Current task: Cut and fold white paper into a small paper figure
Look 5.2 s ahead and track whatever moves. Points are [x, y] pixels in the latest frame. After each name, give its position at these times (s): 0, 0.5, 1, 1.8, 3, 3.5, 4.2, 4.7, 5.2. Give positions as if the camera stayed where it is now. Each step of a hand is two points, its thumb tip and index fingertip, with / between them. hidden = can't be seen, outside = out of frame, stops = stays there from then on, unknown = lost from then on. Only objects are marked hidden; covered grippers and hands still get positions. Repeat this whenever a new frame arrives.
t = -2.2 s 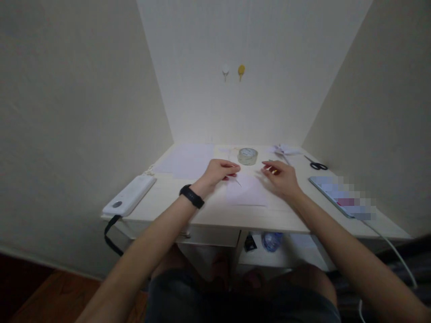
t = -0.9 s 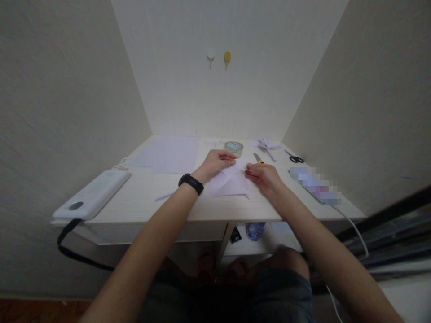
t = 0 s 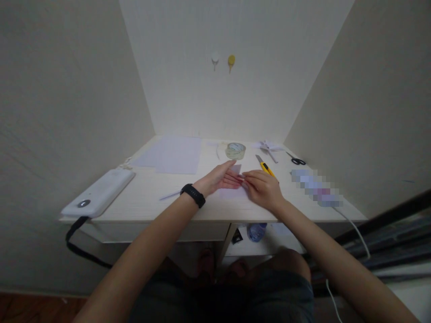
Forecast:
white paper square being folded: [232, 182] [236, 182] [238, 184] [238, 184] [241, 182] [241, 181] [242, 182] [242, 182] [240, 186]
left hand: [238, 162]/[240, 177] [245, 183]/[241, 182] [244, 185]/[242, 180] [243, 184]/[242, 181] [243, 185]/[243, 182] [240, 185]/[240, 174] [240, 183]/[242, 172] [241, 183]/[242, 163] [237, 161]/[241, 170]

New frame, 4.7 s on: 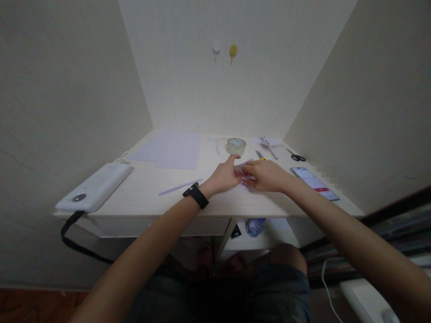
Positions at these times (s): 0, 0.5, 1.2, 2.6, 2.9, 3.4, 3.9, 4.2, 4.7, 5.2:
white paper square being folded: [242, 178] [241, 181] [240, 185] [242, 176] [240, 177] [243, 172] [243, 166] [242, 165] [240, 165] [241, 171]
left hand: [241, 179]/[242, 159] [237, 157]/[242, 166] [233, 156]/[236, 163] [232, 157]/[237, 156] [233, 152]/[237, 157] [238, 166]/[238, 157] [239, 168]/[234, 149] [238, 164]/[235, 159] [238, 165]/[237, 161] [240, 165]/[240, 162]
right hand: [246, 182]/[245, 178] [241, 183]/[245, 177] [243, 185]/[238, 182] [253, 175]/[245, 170] [256, 175]/[246, 167] [255, 169]/[250, 157] [249, 166]/[248, 154] [247, 165]/[244, 157] [247, 168]/[245, 160] [245, 170]/[244, 163]

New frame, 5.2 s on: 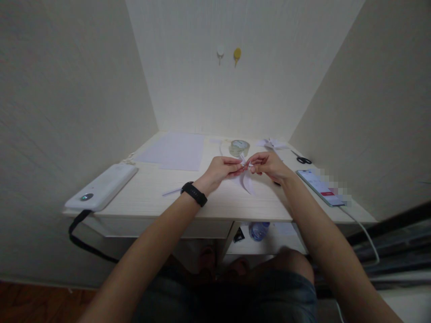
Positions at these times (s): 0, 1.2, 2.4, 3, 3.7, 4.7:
white paper square being folded: [244, 173] [244, 181] [245, 186] [243, 189] [242, 187] [239, 185]
right hand: [249, 172]/[247, 165] [246, 174]/[244, 167] [246, 177]/[248, 172] [246, 177]/[250, 174] [245, 178]/[243, 172] [244, 176]/[241, 168]

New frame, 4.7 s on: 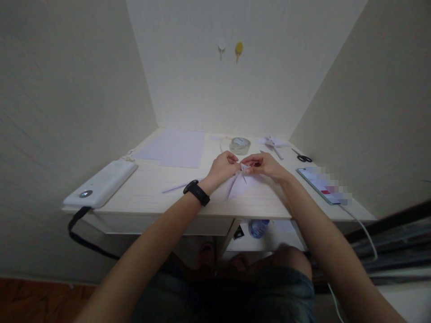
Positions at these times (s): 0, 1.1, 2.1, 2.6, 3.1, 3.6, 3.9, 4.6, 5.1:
white paper square being folded: [239, 182] [242, 181] [248, 175] [247, 170] stops
left hand: [240, 167]/[237, 162] [243, 167]/[243, 167] [245, 176]/[244, 164] [241, 169]/[242, 163] [244, 165]/[244, 164] [241, 161]/[241, 164] stops
right hand: [244, 173]/[241, 166] [246, 172]/[243, 163] [246, 163]/[247, 158] [248, 168]/[245, 153] [247, 167]/[249, 164] [246, 161]/[242, 154] [247, 161]/[242, 154] [247, 161]/[243, 161] [247, 161]/[243, 163]

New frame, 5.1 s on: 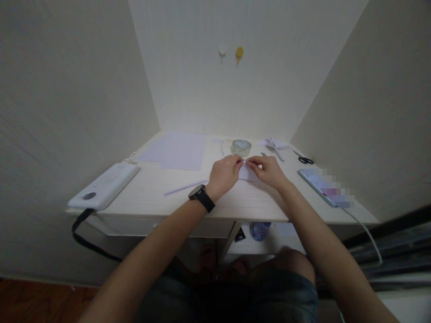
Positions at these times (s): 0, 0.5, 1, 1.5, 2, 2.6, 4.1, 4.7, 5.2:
white paper square being folded: [246, 171] [245, 172] [246, 171] [246, 169] [247, 173] [248, 168] [255, 196] [251, 189] [252, 190]
left hand: [241, 163]/[242, 164] [240, 162]/[242, 164] [242, 162]/[244, 162] [242, 163]/[245, 162] [243, 165]/[244, 166] [243, 164]/[245, 163] [253, 203]/[249, 197] [256, 209]/[267, 203] [257, 208]/[264, 202]
right hand: [248, 164]/[244, 165] [248, 164]/[246, 167] [249, 161]/[247, 165] [249, 159]/[247, 162] [249, 161]/[248, 166] [256, 169]/[256, 159] [275, 208]/[273, 201] [271, 203]/[268, 199] [268, 203]/[267, 201]

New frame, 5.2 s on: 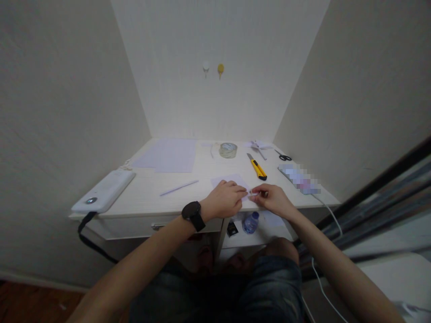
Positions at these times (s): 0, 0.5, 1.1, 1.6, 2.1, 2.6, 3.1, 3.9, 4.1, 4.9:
white paper square being folded: [238, 186] [235, 185] [231, 191] [229, 188] [233, 189] [230, 187] [231, 187] [230, 185] stops
left hand: [242, 200]/[248, 195] [240, 199]/[241, 196] [239, 176]/[237, 168] [239, 174]/[240, 172] [233, 183]/[233, 185] [227, 188]/[231, 179] [227, 188]/[231, 182] [228, 188]/[226, 181] stops
right hand: [252, 196]/[251, 194] [245, 195]/[246, 191] [244, 199]/[243, 194] [245, 199]/[242, 194] [245, 196]/[243, 191] [237, 192]/[236, 187] [235, 191]/[235, 187] [233, 191]/[231, 185] stops

